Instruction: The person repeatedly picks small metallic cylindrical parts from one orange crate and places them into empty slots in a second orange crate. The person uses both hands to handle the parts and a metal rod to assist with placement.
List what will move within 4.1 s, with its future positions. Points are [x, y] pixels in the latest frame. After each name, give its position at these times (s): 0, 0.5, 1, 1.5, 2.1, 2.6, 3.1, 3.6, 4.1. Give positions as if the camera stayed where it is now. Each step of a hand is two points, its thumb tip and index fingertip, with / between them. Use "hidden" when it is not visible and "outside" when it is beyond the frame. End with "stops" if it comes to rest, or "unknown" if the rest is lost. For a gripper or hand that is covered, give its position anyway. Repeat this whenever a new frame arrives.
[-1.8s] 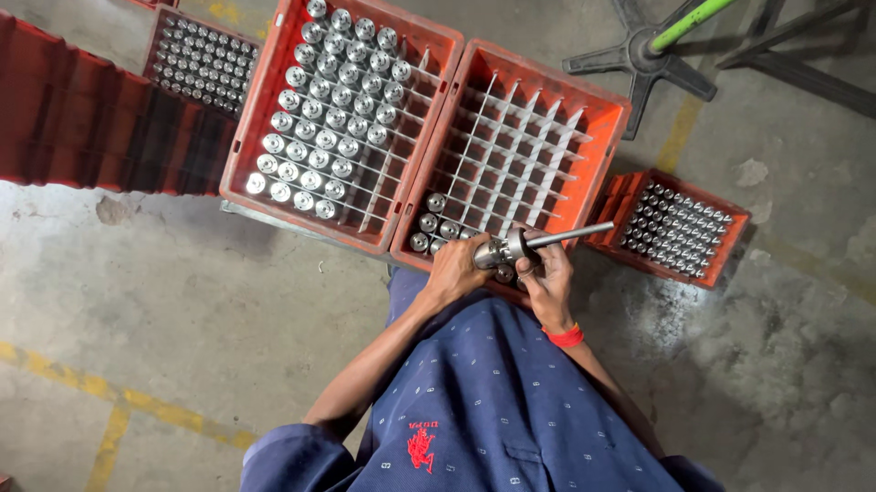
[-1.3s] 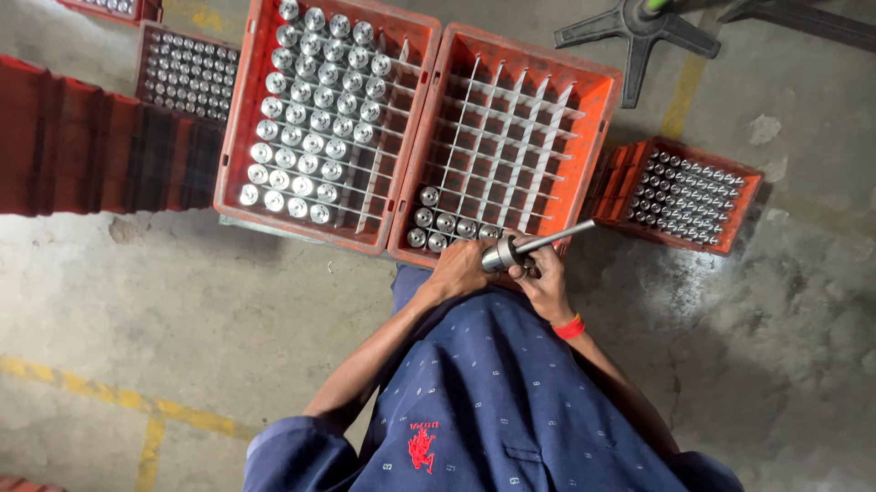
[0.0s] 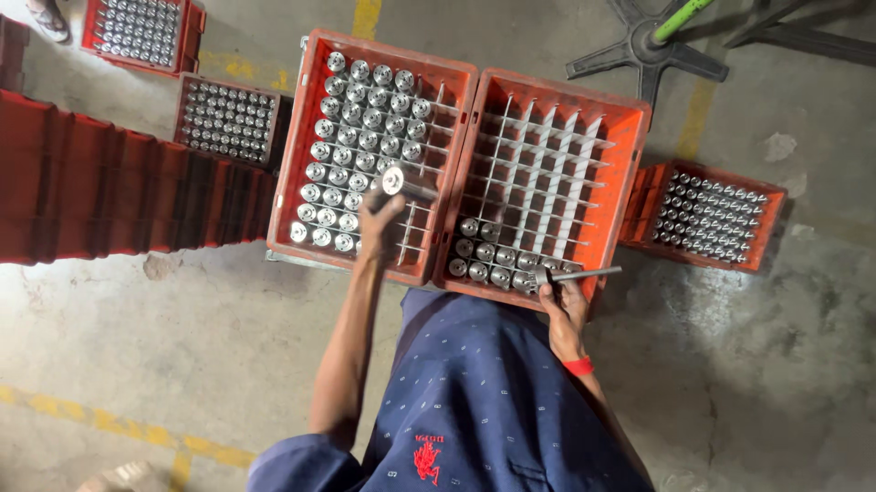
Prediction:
metal rod gauge with round head: [572, 275] [572, 261] [582, 273] [621, 253] [592, 278] [569, 263] [559, 266] [644, 232] [605, 259]
shiny metal cylindrical part: [405, 184] [512, 278] [526, 287] [511, 238] stops
shiny metal cylindrical part: [412, 150] [412, 150] [412, 150] [412, 150] [412, 150] [426, 189] [509, 282] [527, 256] [531, 245]
left hand: [402, 202]/[404, 178] [518, 294]/[512, 276] [527, 303]/[528, 278] [509, 256]/[514, 230] [422, 159]/[402, 132] [443, 198]/[441, 188] [519, 302]/[517, 275] [530, 257]/[521, 220] [515, 246]/[525, 220]
right hand: [541, 284]/[547, 270] [542, 286]/[546, 258] [552, 298]/[557, 271] [588, 261]/[593, 253] [561, 282]/[567, 268] [537, 278]/[543, 263] [530, 291]/[532, 265] [613, 240]/[618, 224] [572, 264]/[579, 247]

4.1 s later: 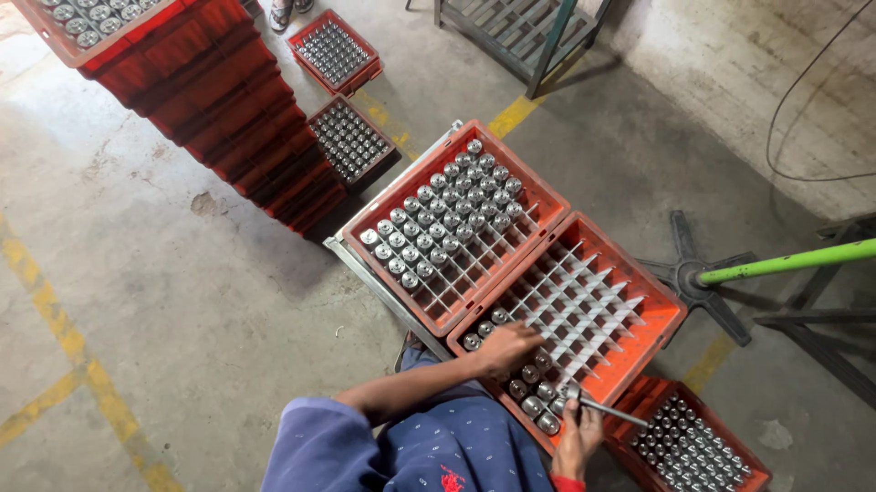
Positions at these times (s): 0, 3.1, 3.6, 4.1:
left hand: [528, 352]/[548, 334] [472, 302]/[463, 295] stops

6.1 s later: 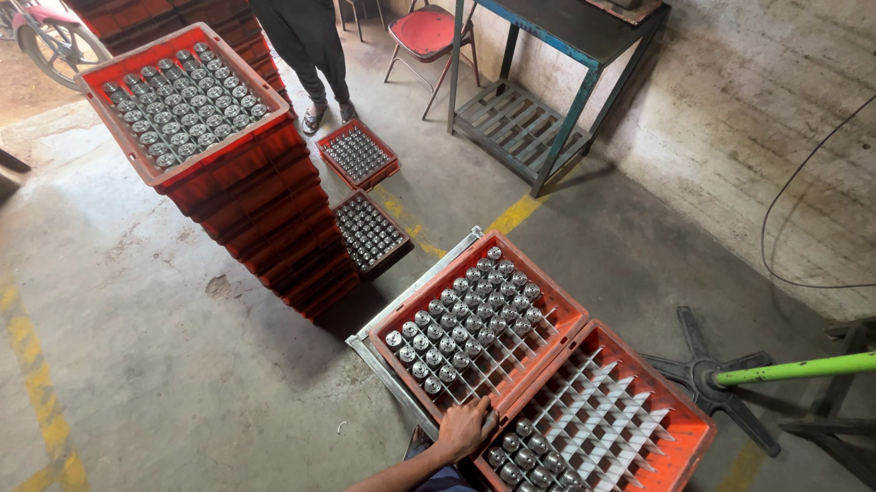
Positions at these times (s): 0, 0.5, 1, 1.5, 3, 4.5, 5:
shiny metal cylindrical part: [521, 327] [521, 327] [521, 327] [521, 327] [521, 327] [545, 479] outside
left hand: [498, 411]/[486, 406] [499, 412]/[486, 406] [498, 412]/[485, 405] [500, 409]/[489, 401] [503, 371]/[499, 348] outside/[542, 473] outside

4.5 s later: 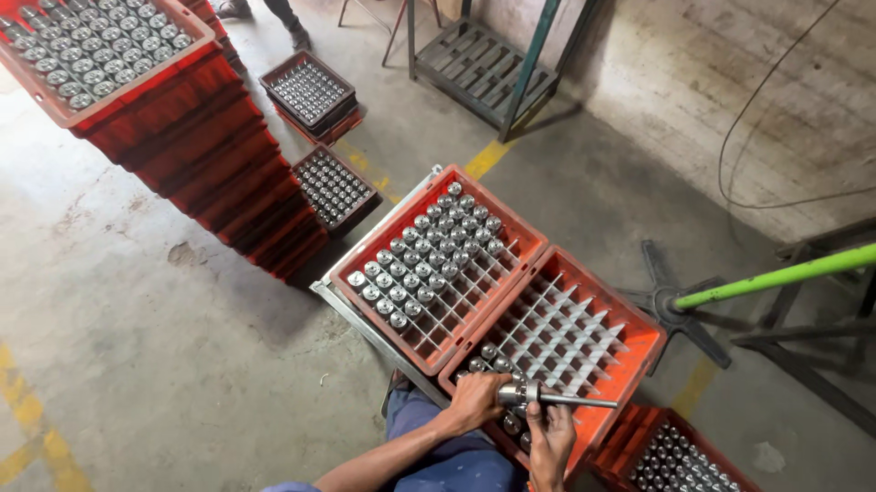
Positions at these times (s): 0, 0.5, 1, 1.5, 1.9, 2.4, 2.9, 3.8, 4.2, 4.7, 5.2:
metal rod gauge with round head: [563, 399] [592, 436] [618, 462] [589, 460] [582, 448] [582, 467] [587, 406] [647, 459] [622, 471] [582, 425] [564, 423]
shiny metal cylindrical part: [511, 395] [521, 423] [551, 407] stops
shiny metal cylindrical part: [494, 246] [494, 246] [494, 246] [494, 246] [503, 241] [499, 242] [514, 398] [568, 425] stops
shiny metal cylindrical part: [398, 320] [398, 320] [398, 320] [398, 320] [398, 320] [398, 320] [398, 320] [398, 320] [398, 320] [397, 319] [438, 313]
left hand: [497, 409]/[507, 389] [520, 450]/[522, 416] [534, 390]/[552, 383] [513, 244]/[520, 221] [512, 242]/[522, 219] [511, 252]/[508, 229] [516, 414]/[519, 394] [545, 429]/[580, 418] [459, 357]/[476, 345] [404, 323]/[396, 310] [458, 329]/[446, 332]
right hand: [532, 403]/[541, 391] [566, 438]/[572, 420] [586, 447]/[594, 439] [561, 441]/[571, 434] [550, 435]/[557, 428] [554, 453]/[564, 446] [550, 409]/[561, 393] [612, 446]/[623, 438] [589, 461]/[595, 452] [549, 421]/[562, 408] [527, 424]/[538, 409]

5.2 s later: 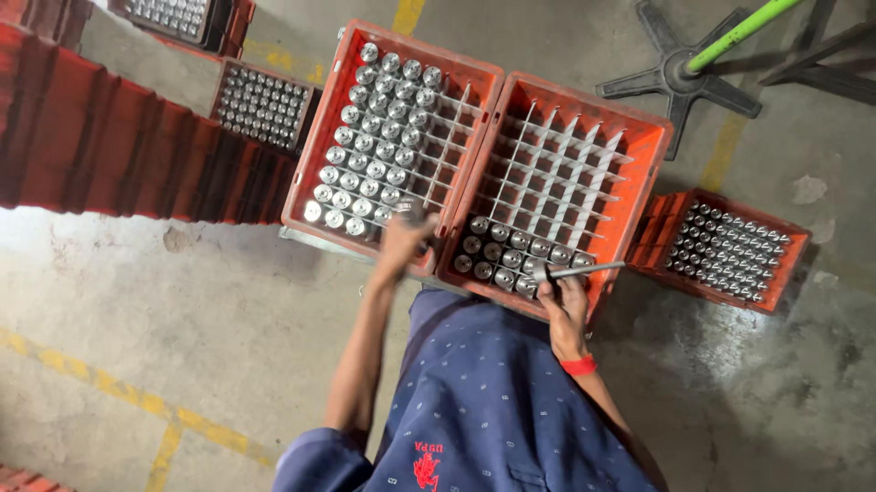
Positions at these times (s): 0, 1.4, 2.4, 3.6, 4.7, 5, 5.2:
metal rod gauge with round head: [575, 271] [602, 284] [565, 261] [584, 271] [575, 270] [635, 266] [620, 271]
shiny metal cylindrical part: [409, 215] [486, 205] stops
shiny metal cylindrical part: [382, 215] [391, 213] [510, 277] [506, 212] stops
shiny metal cylindrical part: [390, 195] [390, 195] [390, 195] [390, 196] [526, 287] [522, 224] [525, 219]
left hand: [436, 222]/[428, 228] [402, 226]/[402, 205] [513, 296]/[513, 272] [397, 202]/[384, 184] [529, 308]/[530, 281] [500, 240]/[520, 212] [502, 236]/[524, 215]
right hand: [538, 285]/[546, 267] [568, 288]/[576, 275] [534, 285]/[538, 259] [554, 280]/[559, 265] [550, 294]/[552, 274] [600, 271]/[605, 259] [586, 275]/[590, 269]

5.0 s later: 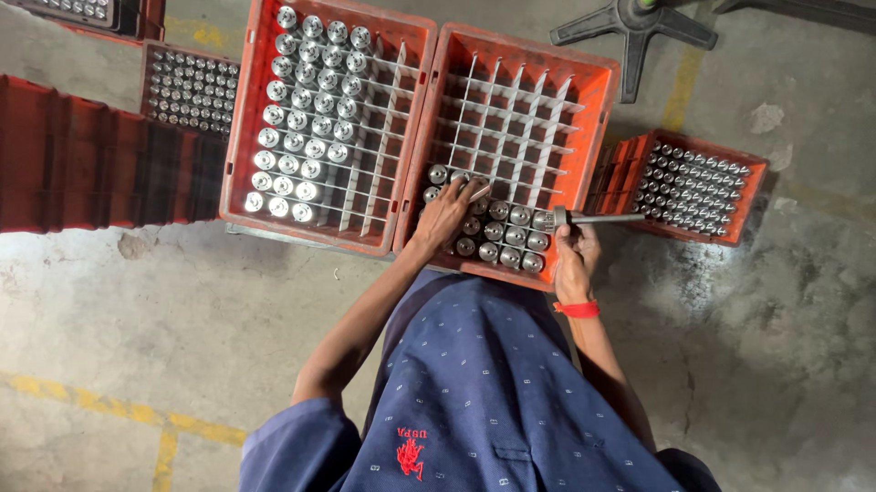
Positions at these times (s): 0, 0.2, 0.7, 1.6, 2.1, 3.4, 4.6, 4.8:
metal rod gauge with round head: [593, 219] [580, 226] [546, 229] [523, 231] [623, 225] [490, 202] [602, 227] [589, 232]
shiny metal cylindrical part: [338, 152] [338, 152] [339, 154] [482, 251] [502, 194] stops
shiny metal cylindrical part: [344, 130] [344, 130] [344, 130] [344, 130] [344, 130] [413, 213] [526, 195] [526, 195]
left hand: [458, 208]/[474, 176] [458, 204]/[477, 179] [351, 159]/[331, 142] [486, 267]/[484, 239] [485, 203]/[511, 175] [425, 220]/[419, 205] [441, 174]/[448, 157] [360, 114]/[342, 87]
right hand: [559, 228]/[564, 215] [546, 233]/[550, 227] [515, 243]/[521, 228] [494, 262]/[497, 234] [586, 236]/[594, 221] [458, 223]/[467, 203] [563, 241]/[574, 222] [554, 241]/[562, 226]

